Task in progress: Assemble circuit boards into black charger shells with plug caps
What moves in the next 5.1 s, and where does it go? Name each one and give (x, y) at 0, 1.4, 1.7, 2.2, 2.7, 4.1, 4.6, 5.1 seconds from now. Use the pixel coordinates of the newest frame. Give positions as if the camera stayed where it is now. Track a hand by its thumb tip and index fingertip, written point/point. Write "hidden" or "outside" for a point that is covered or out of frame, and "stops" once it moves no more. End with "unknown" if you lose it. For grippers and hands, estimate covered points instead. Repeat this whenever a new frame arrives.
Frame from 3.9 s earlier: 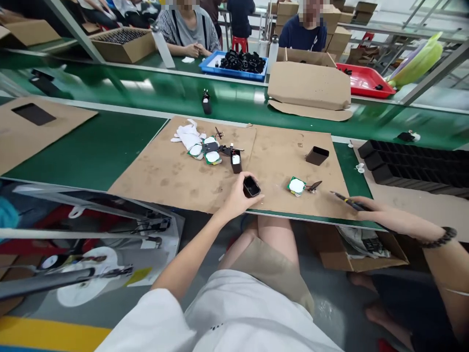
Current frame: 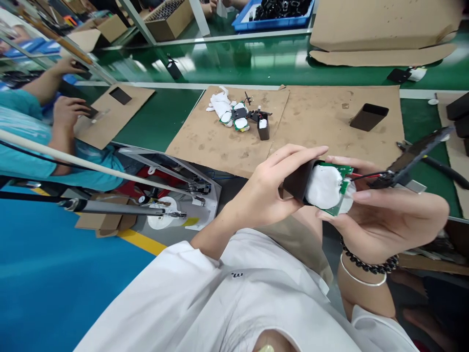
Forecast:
black and yellow pliers: (432, 164) (432, 164) (432, 164) (432, 164) (432, 164) (432, 164) (432, 164) (439, 172)
black charger shell: (298, 182) (301, 180) (299, 162) (307, 148) (348, 138) (390, 152) (349, 149) (348, 143)
green circuit board with plug cap: (328, 188) (314, 185) (303, 160) (313, 151) (361, 143) hidden (348, 147) (351, 143)
green circuit board with plug cap: (414, 74) (414, 74) (414, 74) (414, 74) (327, 65) (304, 123) stops
left hand: (318, 194)/(342, 155) (310, 191)/(323, 166) (310, 168)/(301, 149) (261, 154)/(255, 135) (311, 82)/(314, 71) (301, 174)/(305, 173) unknown
right hand: (313, 207)/(328, 196) (308, 199)/(313, 192) (296, 173)/(300, 159) (308, 160)/(304, 154) (335, 153)/(339, 146) (403, 163)/(382, 164) (334, 161)/(341, 151) (428, 180)/(453, 176)

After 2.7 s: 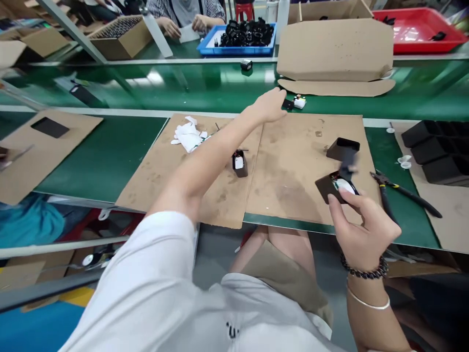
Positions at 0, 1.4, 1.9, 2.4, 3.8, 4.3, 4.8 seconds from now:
black and yellow pliers: (396, 193) (396, 193) (396, 193) (411, 203) hidden (265, 177) (379, 199)
black charger shell: (331, 188) (367, 212) (329, 193) (327, 178) (95, 211) (225, 228) (259, 216)
green circuit board with plug cap: (343, 186) hidden (328, 183) (329, 174) hidden (214, 158) (218, 156)
green circuit board with plug cap: (298, 103) (282, 156) stops
left hand: (283, 114)/(284, 102) (287, 216)/(290, 210) unknown
right hand: (319, 197)/(322, 190) (394, 225)/(371, 219) (319, 205)/(324, 192) (404, 211)/(425, 208) unknown

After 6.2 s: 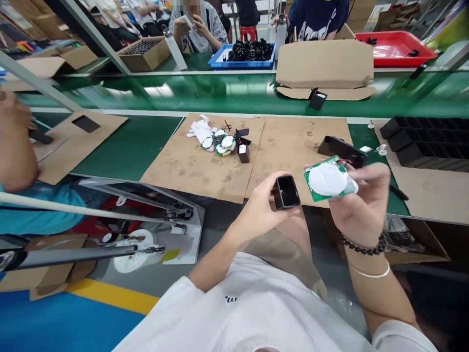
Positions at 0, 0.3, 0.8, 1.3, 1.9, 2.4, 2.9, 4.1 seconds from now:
black charger shell: (287, 193) (285, 199) (289, 210) (279, 209) (268, 222) (272, 217) (280, 218) (287, 174)
green circuit board with plug cap: (330, 180) (315, 203) (306, 208) (299, 212) (284, 225) (287, 218) (300, 220) (290, 171)
left hand: (300, 211)/(294, 177) (299, 215)/(302, 174) (301, 217)/(320, 182) (293, 220)/(304, 188) (280, 231)/(289, 206) (287, 231)/(291, 204) (289, 232)/(300, 204) (292, 181)/(290, 164)
right hand: (342, 192)/(352, 175) (313, 226)/(340, 208) unknown

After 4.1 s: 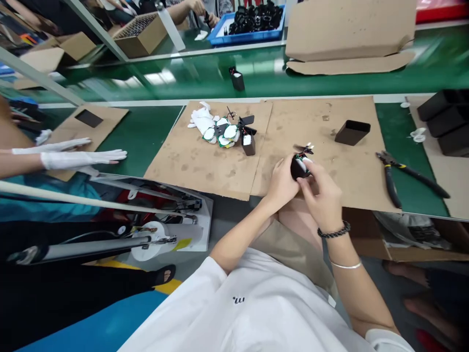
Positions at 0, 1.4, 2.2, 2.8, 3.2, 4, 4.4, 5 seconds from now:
black charger shell: (298, 168) (298, 137) hidden (383, 193) (371, 187) (361, 181) (348, 173) (320, 163)
green circuit board with plug cap: (302, 164) (331, 159) hidden hidden hidden hidden hidden hidden
left hand: (303, 175)/(301, 156) (282, 176)/(284, 170) stops
right hand: (301, 179)/(302, 161) (321, 174)/(322, 171) (375, 184)/(340, 175) (378, 188)/(349, 175) (386, 191)/(361, 172) (393, 187)/(368, 171) (358, 180)/(338, 171) (333, 172)/(320, 165)

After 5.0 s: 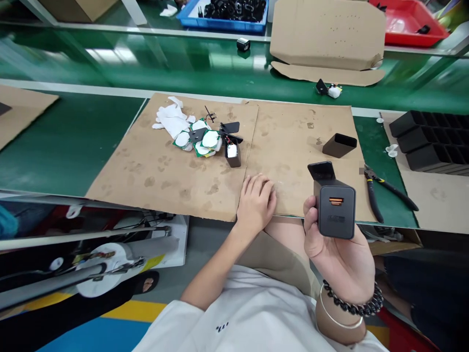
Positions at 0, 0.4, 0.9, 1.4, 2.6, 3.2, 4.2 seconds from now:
black charger shell: (335, 209) (331, 204) (292, 60) (261, 64) hidden hidden hidden
black charger shell: (339, 146) (339, 146) (339, 146) (339, 146) (338, 145) (272, 190) (270, 209)
green circuit board with plug cap: (333, 91) (333, 91) (333, 91) (333, 91) (333, 91) (285, 145) (340, 225)
left hand: (272, 192)/(274, 186) (272, 192)/(274, 186) (272, 191)/(275, 186) (270, 191)/(275, 184) (273, 192)/(274, 184) (283, 201)/(272, 175) (289, 227)/(276, 186)
right hand: (335, 201)/(321, 193) (332, 199)/(318, 192) (299, 89)/(303, 83) (271, 69)/(275, 70) (333, 151)/(332, 142) (287, 150)/(276, 146) (342, 187)/(322, 181)

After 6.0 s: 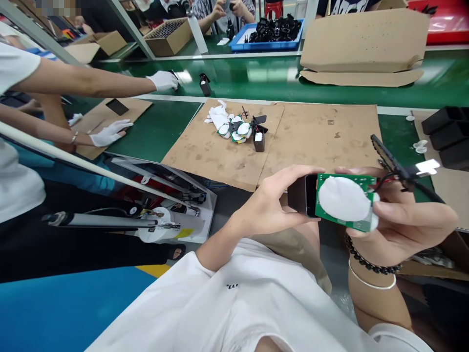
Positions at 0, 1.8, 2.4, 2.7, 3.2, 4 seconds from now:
black charger shell: (302, 195) (296, 188) (292, 167) (304, 165) (310, 163) (329, 161)
green circuit board with plug cap: (346, 200) (311, 191) (296, 162) (309, 160) (315, 160) hidden
left hand: (324, 218)/(326, 174) (311, 202)/(317, 169) (289, 175)/(287, 153) (281, 173)/(283, 160) (282, 172)/(284, 164) (282, 173)/(285, 168)
right hand: (331, 223)/(352, 197) (312, 204)/(309, 197) (292, 170)/(288, 163) (306, 169)/(304, 166) (309, 170)/(309, 168) (337, 169)/(319, 161)

